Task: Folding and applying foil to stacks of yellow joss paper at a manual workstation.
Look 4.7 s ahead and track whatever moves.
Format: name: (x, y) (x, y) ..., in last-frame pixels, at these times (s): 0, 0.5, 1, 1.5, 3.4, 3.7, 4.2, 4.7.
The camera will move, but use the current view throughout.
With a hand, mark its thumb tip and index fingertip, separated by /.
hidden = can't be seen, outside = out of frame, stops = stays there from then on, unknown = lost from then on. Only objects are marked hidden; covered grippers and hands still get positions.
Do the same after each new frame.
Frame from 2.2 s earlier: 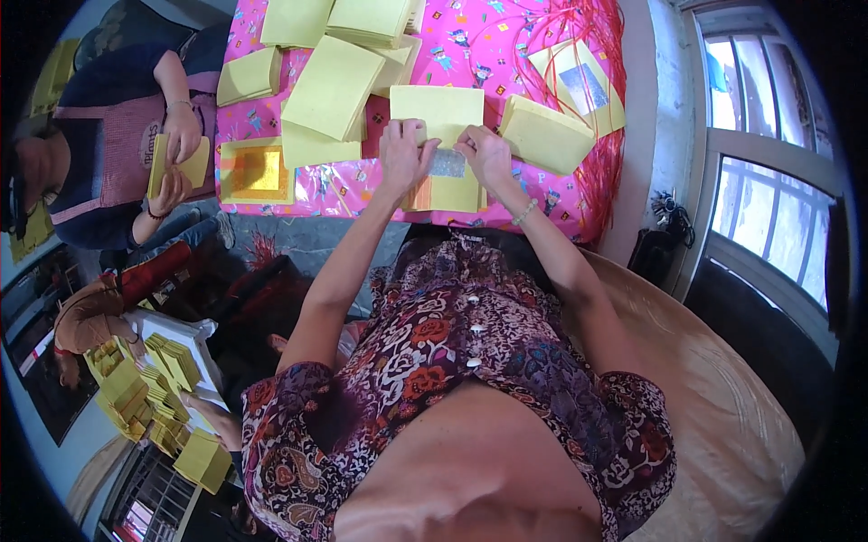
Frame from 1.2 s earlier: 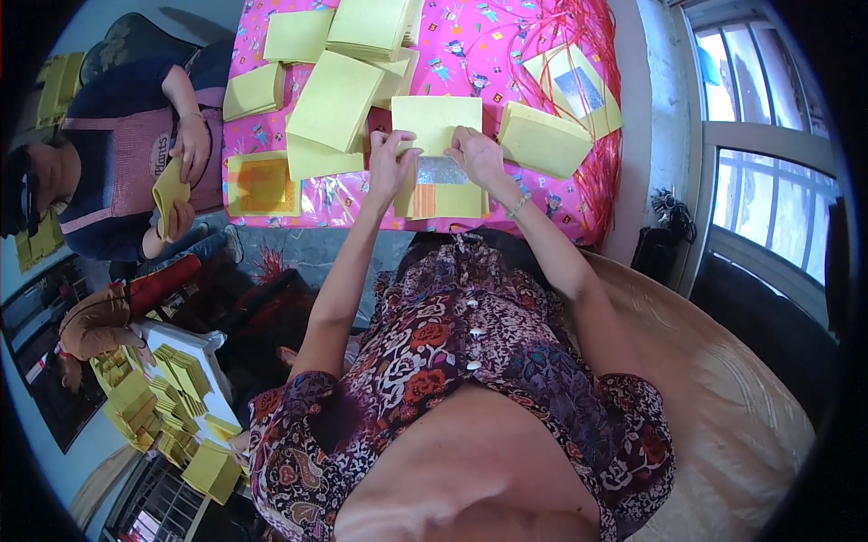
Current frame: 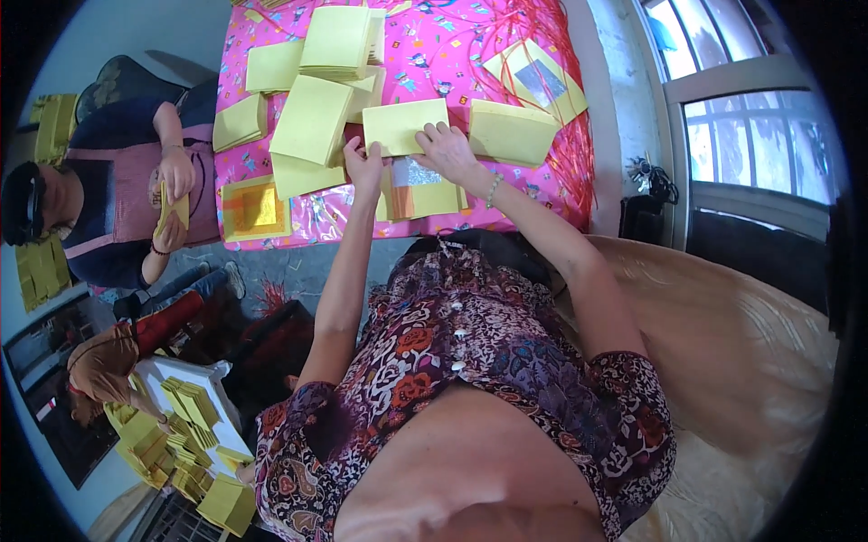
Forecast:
yellow joss paper bundle: (404, 127) (461, 152) (492, 132) (486, 130) (494, 122) stops
yellow joss paper bundle: (422, 190) (422, 190) (422, 190) (422, 190) (401, 156) stops
left hand: (376, 141)/(359, 137) (421, 172)/(416, 152) (460, 141)/(446, 129) (454, 140)/(438, 123) (398, 215)/(394, 190) (397, 211)/(397, 190) (397, 204)/(395, 199) (397, 202)/(394, 199)
right hand: (414, 157)/(424, 140) (489, 163)/(490, 159) (509, 141)/(518, 142) (502, 140)/(513, 143) (434, 211)/(431, 187) (435, 205)/(437, 190) (433, 192)/(441, 186) (433, 191)/(441, 186)

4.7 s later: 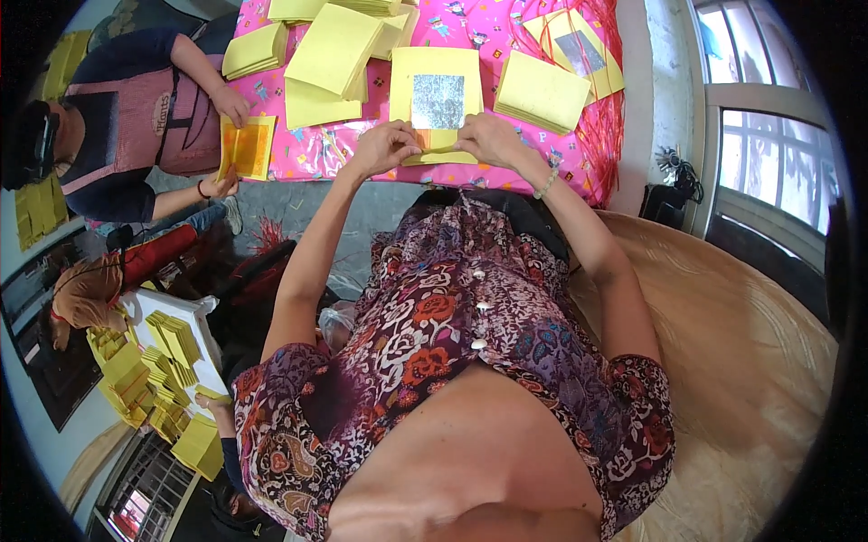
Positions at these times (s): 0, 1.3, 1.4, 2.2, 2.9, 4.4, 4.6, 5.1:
left hand: (417, 152)/(414, 148) (416, 144)/(411, 146) (416, 143)/(411, 146) (417, 144)/(413, 145) (400, 125)/(402, 99) (399, 111)/(379, 96) (401, 110)/(382, 93) (405, 102)/(394, 96)
right hand: (458, 146)/(466, 143) (459, 144)/(461, 136) (459, 144)/(461, 135) (455, 149)/(463, 137) (469, 142)/(468, 125) (464, 123)/(479, 118) (464, 121)/(478, 118) (464, 113)/(479, 109)

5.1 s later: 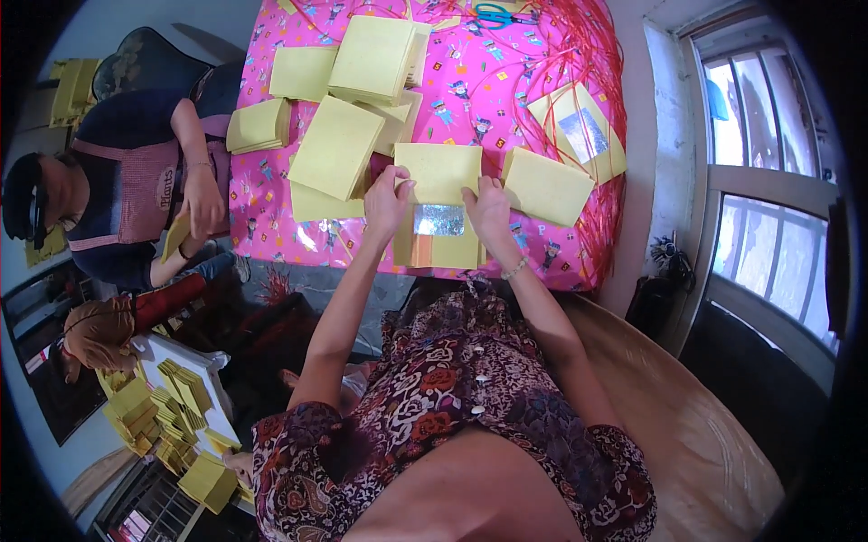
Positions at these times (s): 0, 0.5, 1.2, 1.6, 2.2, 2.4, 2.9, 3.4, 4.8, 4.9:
left hand: (411, 182)/(401, 175) (418, 172)/(411, 168) (442, 180)/(417, 165) (443, 195)/(417, 175) (443, 198)/(415, 176) (442, 194)/(414, 172) (427, 187)/(420, 165) (427, 183)/(421, 163) (399, 159)/(389, 152) (399, 161)/(388, 150)
right hand: (465, 191)/(479, 186) (465, 179)/(481, 176) (459, 185)/(467, 178) (459, 199)/(469, 190) (463, 203)/(470, 195) (465, 200)/(470, 193) (472, 188)/(473, 184) (450, 186)/(472, 169) (437, 185)/(450, 169) (442, 180)/(463, 155)

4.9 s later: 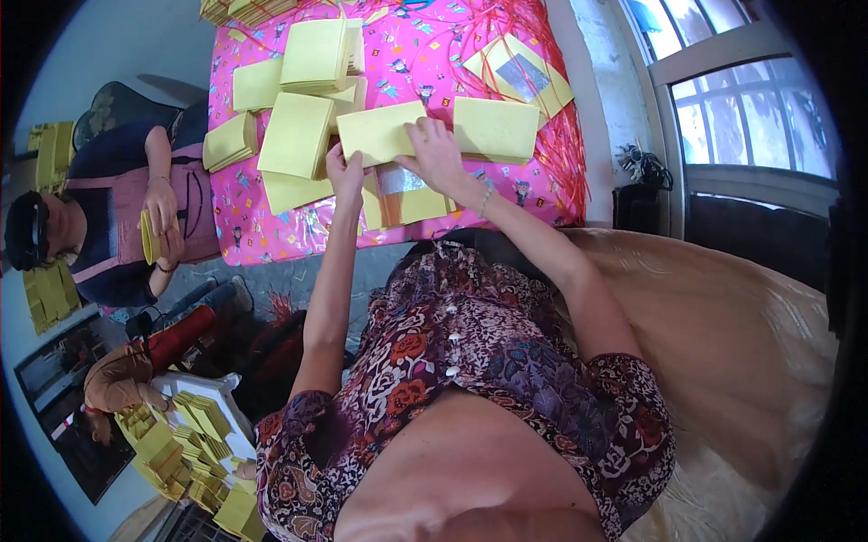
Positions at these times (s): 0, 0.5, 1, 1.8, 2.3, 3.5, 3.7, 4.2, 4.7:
yellow joss paper bundle: (382, 133) (483, 130) (482, 129) (481, 128) (473, 123) stops
yellow joss paper bundle: (404, 194) (404, 194) (404, 194) (404, 194) (404, 194) (398, 162) (398, 161) (397, 161) (389, 154)
left hand: (358, 149)/(346, 141) (442, 144)/(435, 126) (456, 141)/(440, 125) (454, 144)/(437, 122) (418, 151)/(419, 133) (397, 209)/(395, 205) (396, 207)/(395, 205) (399, 206)/(394, 204) (379, 193)/(377, 169)
right hand: (400, 156)/(415, 128) (506, 140)/(511, 131) (506, 136)/(517, 132) (505, 141)/(524, 129) (510, 120)/(527, 112) (434, 198)/(440, 192) (432, 197)/(439, 190) (433, 196)/(442, 190) (433, 177)/(440, 172)

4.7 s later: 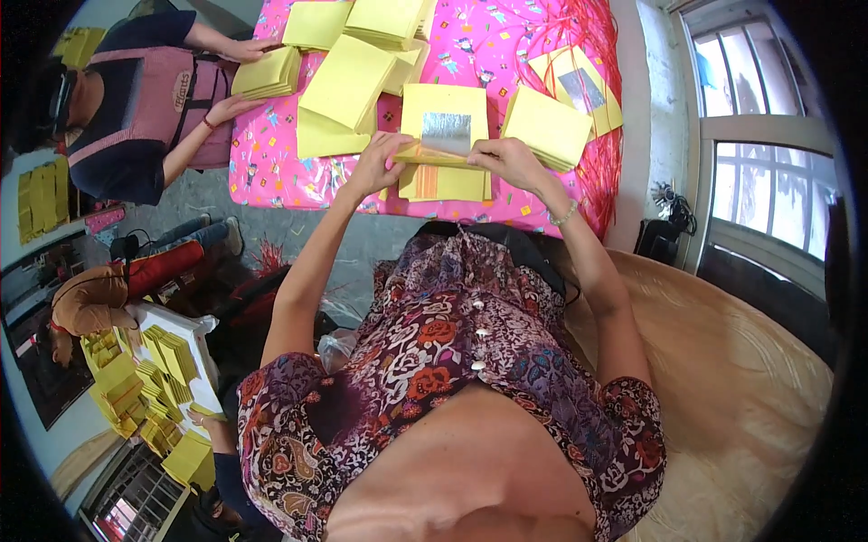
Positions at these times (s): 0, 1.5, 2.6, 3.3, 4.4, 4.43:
left hand: (409, 166)/(414, 141) (407, 152)/(392, 128) (433, 142)/(427, 125) (440, 145)/(426, 125) (426, 151)/(421, 133) (422, 151)/(419, 135)
right hand: (471, 164)/(477, 161) (467, 162)/(483, 162) (469, 142)/(484, 138) (455, 152)/(463, 145) stops

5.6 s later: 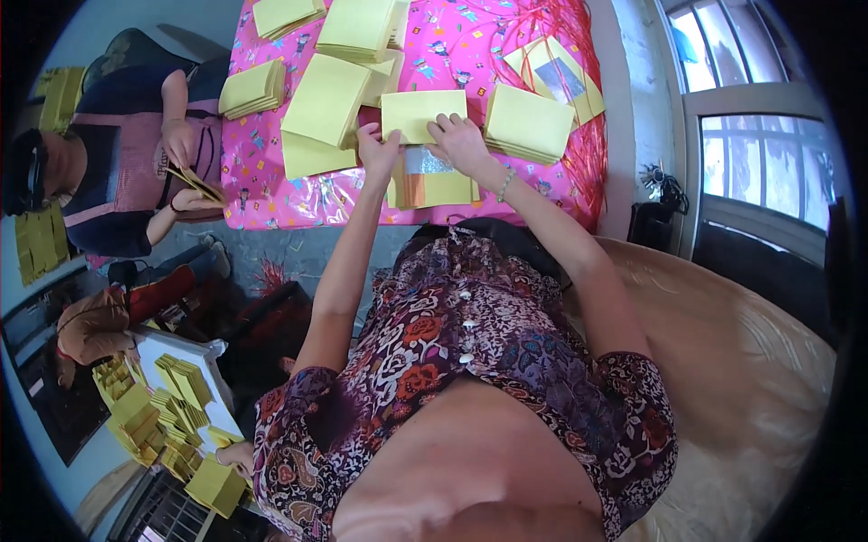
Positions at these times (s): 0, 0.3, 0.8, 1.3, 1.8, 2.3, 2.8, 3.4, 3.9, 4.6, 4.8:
yellow joss paper bundle: (423, 115) (445, 106) (522, 108) (506, 122) (507, 128) (508, 117) stops
yellow joss paper bundle: (433, 178) (433, 178) (433, 178) (433, 178) (433, 178) (433, 178) (433, 178) (411, 150) stops
left hand: (397, 130)/(378, 124) (411, 126)/(400, 111) (488, 111)/(476, 99) (476, 127)/(463, 116) (474, 129)/(465, 115) (474, 128)/(476, 115) (403, 172)/(403, 160) (401, 206)/(405, 190) (403, 195)/(402, 190) stops
right hand: (429, 148)/(437, 131) (475, 125)/(493, 114) (540, 124)/(552, 126) (525, 137)/(540, 140) (524, 146)/(547, 136) (519, 133)/(530, 126) (466, 166)/(471, 152) (437, 202)/(442, 188) (434, 188)/(442, 184) stops

